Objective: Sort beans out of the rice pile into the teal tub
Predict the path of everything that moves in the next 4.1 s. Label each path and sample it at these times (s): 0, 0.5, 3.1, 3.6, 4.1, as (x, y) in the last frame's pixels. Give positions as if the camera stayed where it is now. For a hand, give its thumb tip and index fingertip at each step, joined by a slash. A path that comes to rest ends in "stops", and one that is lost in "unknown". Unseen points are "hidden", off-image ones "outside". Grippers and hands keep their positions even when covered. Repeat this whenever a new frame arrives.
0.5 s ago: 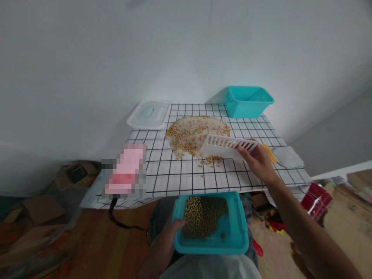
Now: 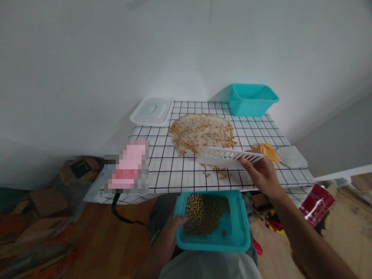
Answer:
white slotted plastic divider: (229, 158) (257, 173) (244, 157) (239, 167) (225, 167)
left hand: (185, 214)/(192, 209) (192, 213)/(199, 207) (191, 211)/(196, 199) (190, 210)/(196, 199) unknown
right hand: (242, 161)/(238, 156) (270, 177)/(268, 170) (254, 159)/(252, 153) (251, 169)/(248, 164) (237, 172)/(235, 166)

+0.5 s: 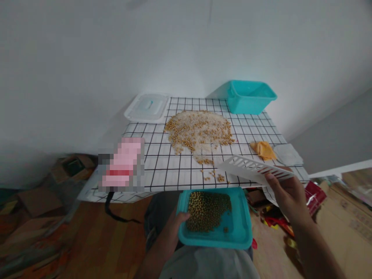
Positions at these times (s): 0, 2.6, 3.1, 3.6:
white slotted plastic divider: (255, 170) (241, 155) (237, 165) (222, 165)
left hand: (188, 211)/(196, 206) (187, 209)/(193, 197) (187, 209)/(193, 197) unknown
right hand: (267, 175)/(266, 168) (252, 157)/(250, 151) (248, 166)/(246, 162) (235, 170)/(233, 164)

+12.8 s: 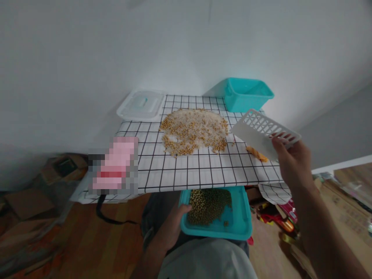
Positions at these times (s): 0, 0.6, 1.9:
white slotted plastic divider: hidden (254, 155) (219, 165)

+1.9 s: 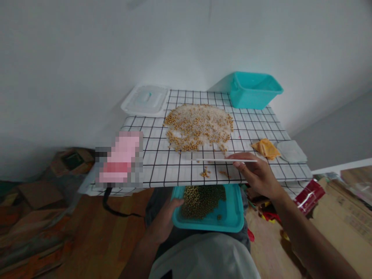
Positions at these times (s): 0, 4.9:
white slotted plastic divider: (224, 161) (252, 137)
right hand: (236, 165)/(229, 160) (258, 147)/(255, 138)

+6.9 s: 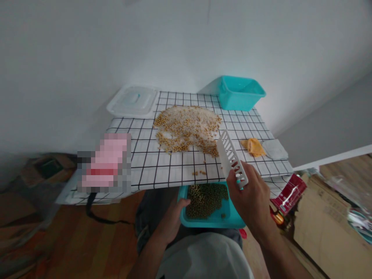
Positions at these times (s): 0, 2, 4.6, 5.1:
white slotted plastic divider: (231, 160) (224, 169) (240, 168) (245, 170)
right hand: (234, 173)/(233, 163) (238, 174)/(229, 167) (256, 174)/(251, 167) (259, 176)/(253, 169)

